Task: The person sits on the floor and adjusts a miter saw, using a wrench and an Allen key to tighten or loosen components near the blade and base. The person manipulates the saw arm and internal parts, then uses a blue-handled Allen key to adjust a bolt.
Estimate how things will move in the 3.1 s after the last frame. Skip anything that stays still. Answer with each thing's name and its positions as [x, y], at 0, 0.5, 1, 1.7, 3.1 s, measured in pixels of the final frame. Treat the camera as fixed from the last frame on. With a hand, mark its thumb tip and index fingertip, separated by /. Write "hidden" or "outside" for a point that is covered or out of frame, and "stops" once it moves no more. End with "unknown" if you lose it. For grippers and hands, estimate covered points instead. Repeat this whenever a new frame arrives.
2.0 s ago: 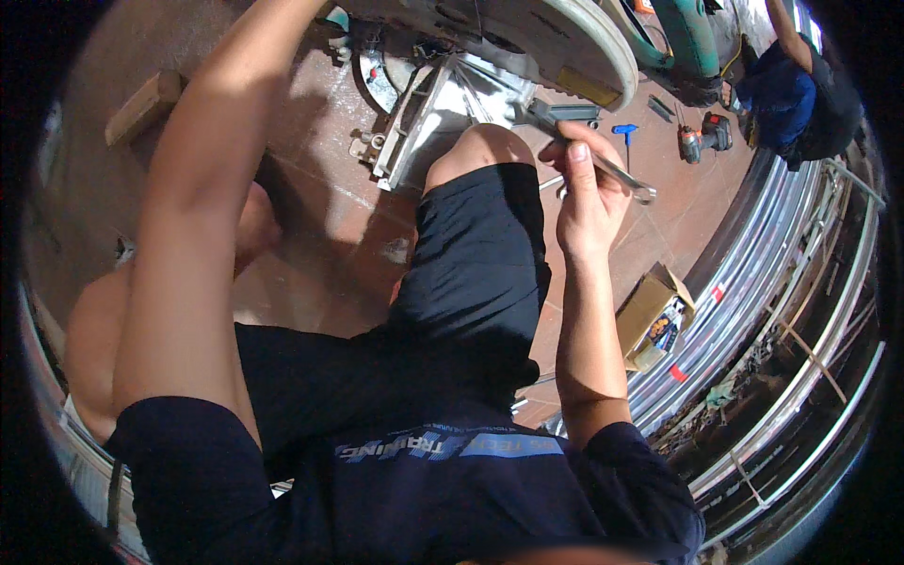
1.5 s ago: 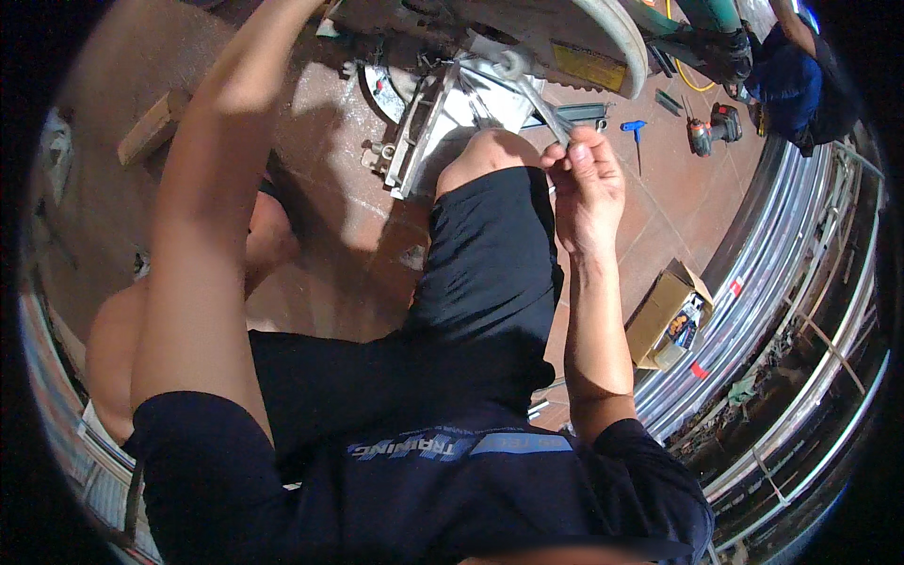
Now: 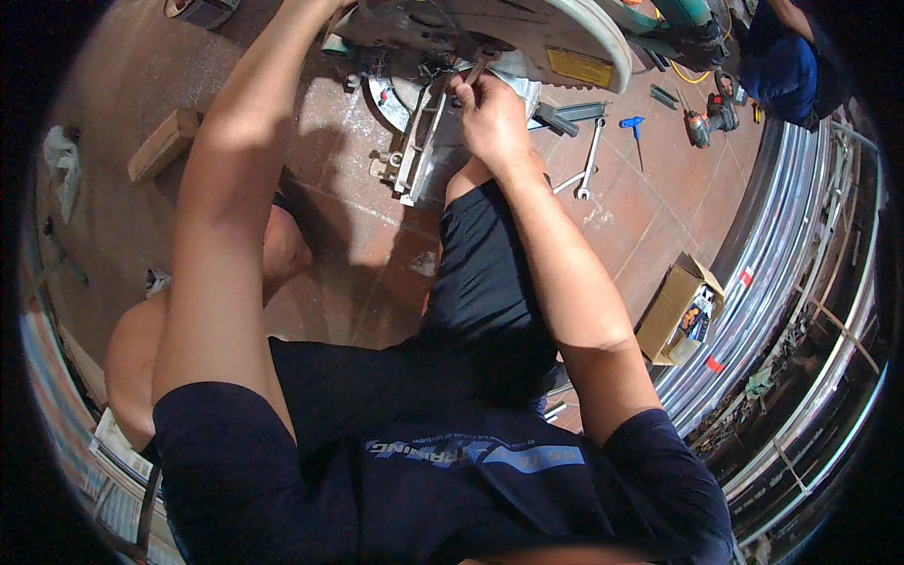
silver combination wrench: [472, 76] [455, 58] [449, 60] [451, 61] [538, 64]
right hand: [461, 85]/[462, 86] [441, 65]/[443, 73] [432, 66]/[422, 67] [426, 68]/[406, 63] [545, 81]/[554, 76]

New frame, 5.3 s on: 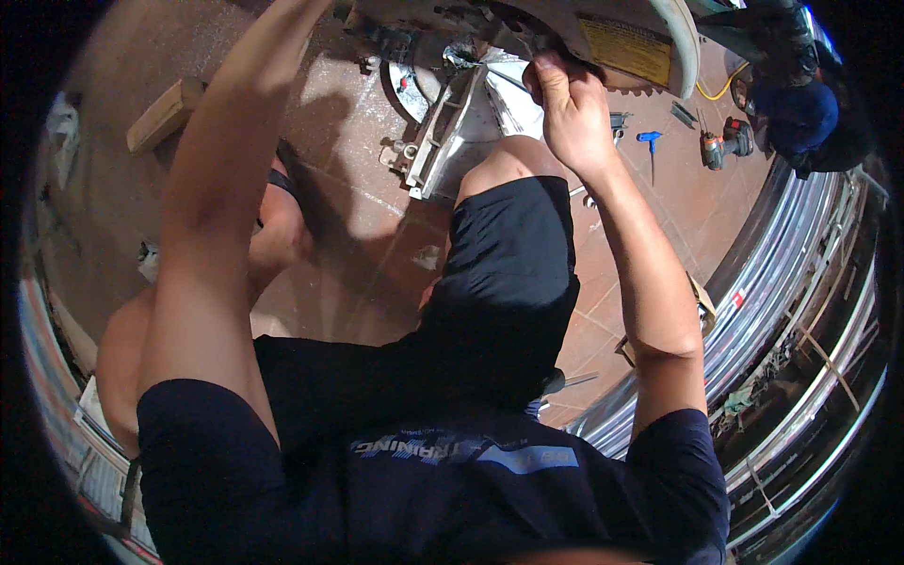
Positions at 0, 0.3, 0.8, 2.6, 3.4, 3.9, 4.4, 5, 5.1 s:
silver combination wrench: [540, 49] [538, 41] hidden hidden hidden [501, 130] [562, 194] [528, 254] [528, 254]
green and silver miter saw: hidden hidden hidden hidden hidden [433, 32] outside [501, 17] [501, 17]
right hand: [541, 52]/[534, 84] [536, 47]/[537, 84] [536, 46]/[540, 85] [531, 22]/[550, 92] [532, 52]/[534, 103] [519, 144]/[529, 140] [563, 209]/[571, 203] [559, 208]/[561, 208] [568, 191]/[572, 191]

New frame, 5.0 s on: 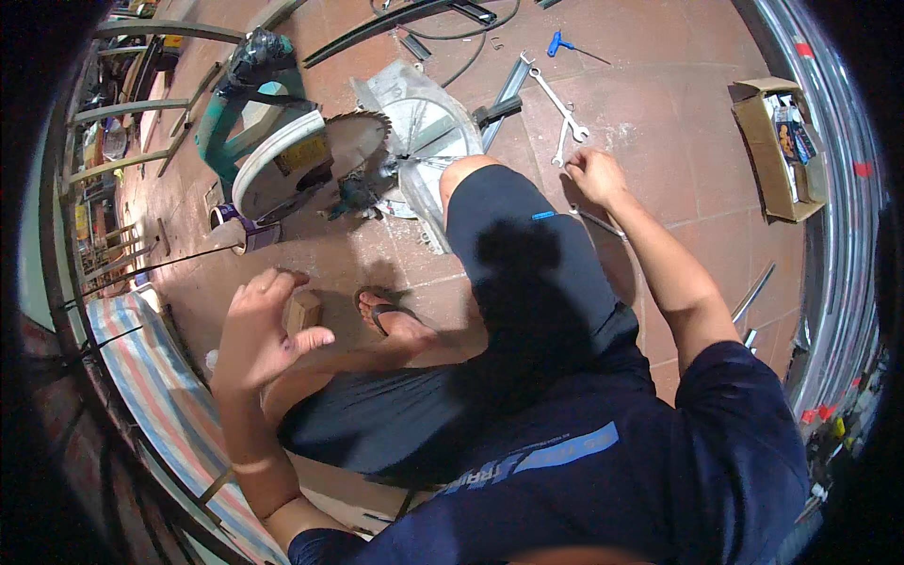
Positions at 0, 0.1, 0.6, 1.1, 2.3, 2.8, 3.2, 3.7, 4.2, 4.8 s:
green and silver miter saw: [346, 153] [346, 153] [346, 153] [346, 153] [364, 152] [362, 156] [367, 157] [371, 155] [369, 156] [340, 161]
left hand: [336, 339]/[297, 279] [343, 347]/[302, 287] [350, 364]/[315, 310] [314, 228]/[304, 226] [316, 198]/[299, 191] [333, 215]/[310, 185] [334, 215]/[313, 180] [334, 215]/[322, 172] [319, 203]/[313, 178] [278, 191]/[232, 176]
right hand: [573, 168]/[579, 165] [567, 149]/[574, 144] [567, 155]/[572, 143] [469, 140]/[475, 132] [396, 237]/[404, 227] [398, 237]/[407, 228] [387, 161]/[404, 141] [388, 149]/[392, 132] [386, 153]/[387, 133] [351, 186]/[364, 150]

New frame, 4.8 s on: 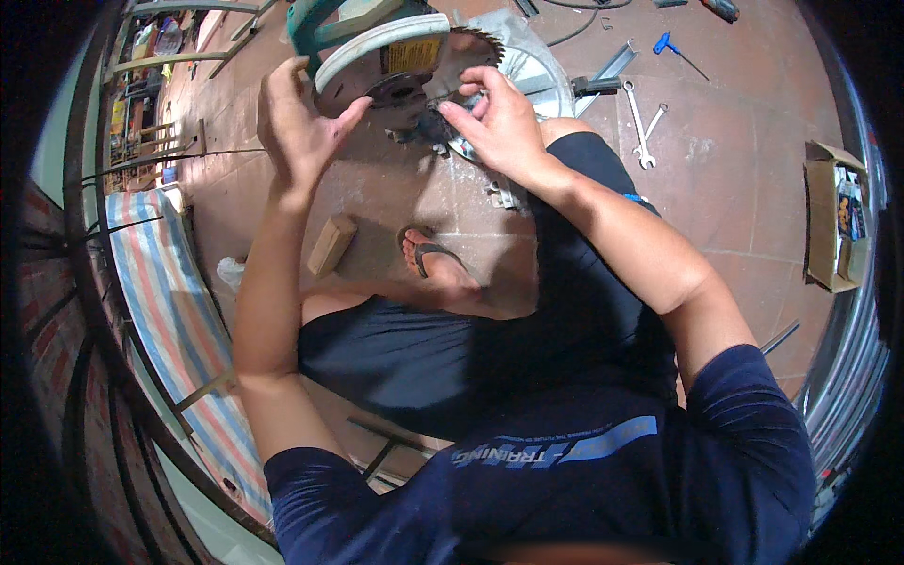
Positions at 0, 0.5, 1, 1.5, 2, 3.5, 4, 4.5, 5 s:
green and silver miter saw: [438, 82] [430, 77] [443, 74] [446, 73] [458, 69] [460, 89] stops
blue T-handle Allen key: [672, 49] [672, 49] [672, 49] [672, 49] [672, 49] [671, 95] hidden hidden hidden
left hand: [363, 93]/[318, 64] [364, 100]/[348, 66] [384, 95]/[351, 67] [398, 88]/[352, 60] [409, 85]/[362, 57] [406, 214]/[402, 182] [456, 221]/[472, 200] [449, 280]/[469, 258] [461, 296]/[497, 262]
right hand: [444, 109]/[465, 79] [414, 95]/[450, 62] [431, 91]/[461, 62] [440, 87]/[463, 66] [446, 88]/[475, 63] [675, 124]/[670, 109] [671, 136]/[665, 114] [665, 156]/[668, 148] [655, 158]/[656, 135]

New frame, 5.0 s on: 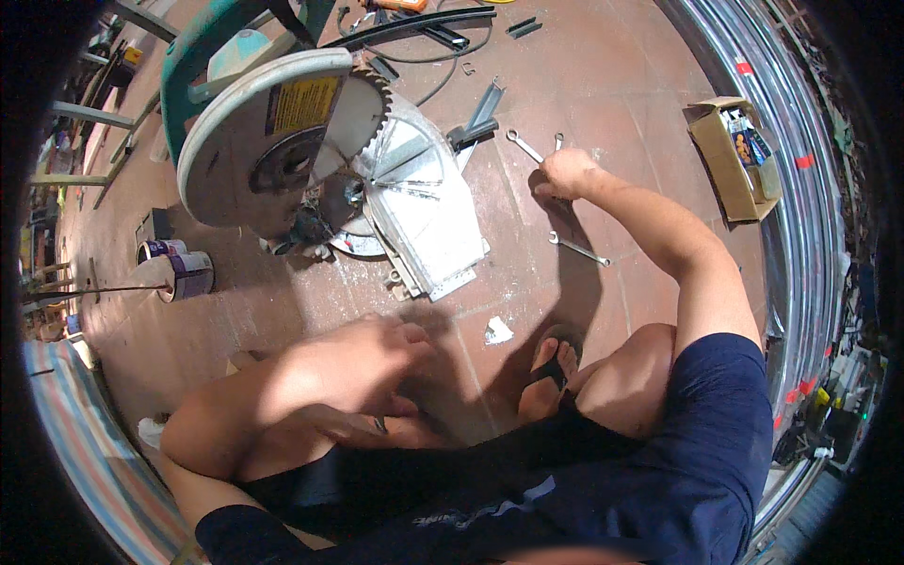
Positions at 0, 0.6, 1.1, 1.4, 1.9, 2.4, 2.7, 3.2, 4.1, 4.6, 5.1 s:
blue T-handle Allen key: hidden hidden hidden hidden hidden hidden hidden [546, 259] [532, 245] [490, 232] [476, 270]
short dark metal profile: [482, 116] [479, 143] [483, 138] [486, 142] [598, 110] [610, 107] stops
long silver combination wrench: [531, 151] [531, 151] [531, 151] [531, 151] [531, 151] [564, 160] [575, 155] stops
left hand: [403, 414]/[430, 360] [409, 375]/[422, 323] [420, 377]/[432, 322] [416, 381]/[424, 324] [414, 379]/[420, 320] [406, 385]/[417, 335] [328, 324]/[316, 318] [335, 360]/[337, 352] [347, 353]/[341, 344] [353, 361]/[345, 353] [356, 352]/[351, 344]
right hand: [549, 189]/[543, 166] [522, 123]/[506, 114] [527, 136]/[513, 123] [516, 134]/[507, 129] [584, 125]/[579, 107] [566, 165]/[564, 153] [569, 182]/[580, 173] [533, 262]/[530, 255] [507, 228]/[515, 232] [472, 234]/[477, 222] [451, 256]/[484, 249]

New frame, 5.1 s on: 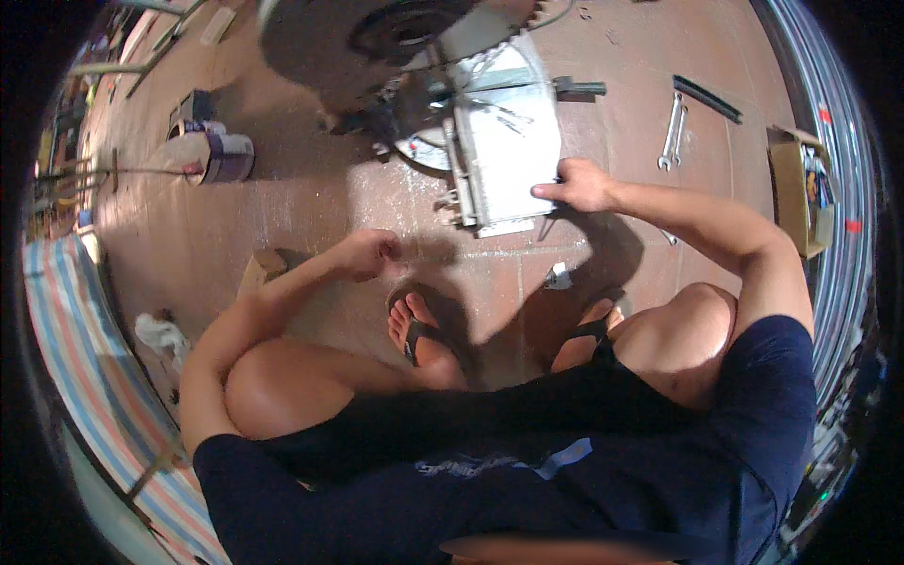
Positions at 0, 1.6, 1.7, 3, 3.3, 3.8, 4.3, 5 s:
green and silver miter saw: [445, 71] [463, 68] stops
blue T-handle Allen key: [555, 209] [587, 164] [579, 167] [556, 143] [543, 150] [525, 162] [524, 156] [531, 181]
left hand: [402, 267]/[396, 258] [528, 213]/[509, 226] [531, 202]/[517, 213] [448, 101]/[474, 103] [450, 108]/[469, 111] [449, 118]/[459, 125] [447, 110]/[461, 107] [474, 75]/[500, 76]
right hand: [533, 188]/[563, 191] [576, 183]/[573, 178] [569, 183]/[565, 177] [581, 182]/[584, 182] [571, 210]/[572, 202] [561, 220]/[560, 208] [552, 216]/[554, 205] [513, 225]/[508, 150]

